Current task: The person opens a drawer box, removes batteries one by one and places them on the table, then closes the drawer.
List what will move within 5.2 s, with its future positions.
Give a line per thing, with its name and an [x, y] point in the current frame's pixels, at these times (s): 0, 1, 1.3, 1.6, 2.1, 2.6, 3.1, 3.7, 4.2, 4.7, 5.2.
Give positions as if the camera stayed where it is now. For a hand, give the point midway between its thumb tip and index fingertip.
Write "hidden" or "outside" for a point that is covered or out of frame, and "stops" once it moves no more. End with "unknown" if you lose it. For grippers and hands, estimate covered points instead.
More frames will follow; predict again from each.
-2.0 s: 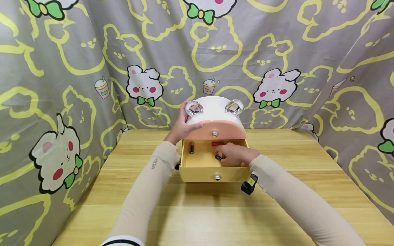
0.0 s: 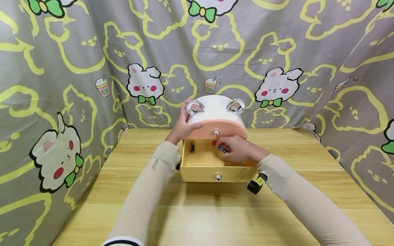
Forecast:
blue and black battery: [222, 149] [228, 145] [231, 144] [234, 142] [238, 137] [243, 137] [247, 138] [253, 140] [256, 140] stops
right hand: [220, 152] [228, 147] [229, 146] [233, 143] [237, 139] [242, 138] [246, 138] [251, 137] [255, 137] [256, 137] [258, 138]

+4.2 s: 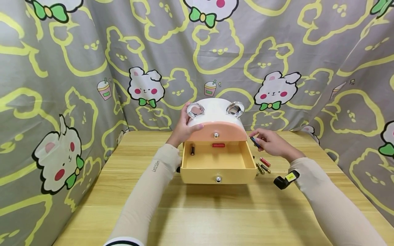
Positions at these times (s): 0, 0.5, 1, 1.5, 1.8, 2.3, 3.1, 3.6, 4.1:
blue and black battery: [255, 142] [255, 141] [258, 143] [261, 146] [264, 149] [269, 154] [273, 161] [273, 165] [274, 167]
right hand: [254, 139] [255, 139] [257, 140] [261, 144] [263, 146] [267, 152] [272, 160] [274, 165] [275, 166]

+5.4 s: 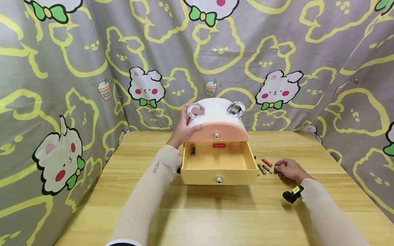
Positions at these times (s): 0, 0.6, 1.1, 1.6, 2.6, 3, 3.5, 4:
right hand: [277, 168] [278, 165] [276, 157] [266, 145] [250, 135] [242, 135] [233, 139] [222, 148]

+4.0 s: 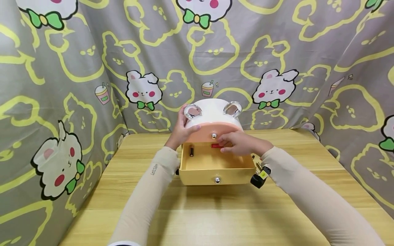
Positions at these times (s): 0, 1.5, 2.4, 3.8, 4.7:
red battery: [217, 146] [215, 147] [220, 158] [219, 155] [221, 151]
right hand: [219, 148] [216, 157] [220, 165] [220, 159] [221, 153]

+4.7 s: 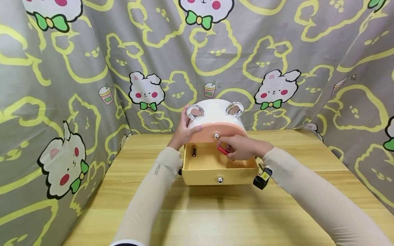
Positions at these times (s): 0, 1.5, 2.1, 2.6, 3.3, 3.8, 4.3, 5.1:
red battery: [223, 151] [239, 141] [245, 139] [251, 138] [257, 140] [261, 144] [266, 148] [275, 152]
right hand: [224, 153] [238, 142] [245, 140] [251, 138] [257, 141] [262, 144] [267, 149] [275, 154]

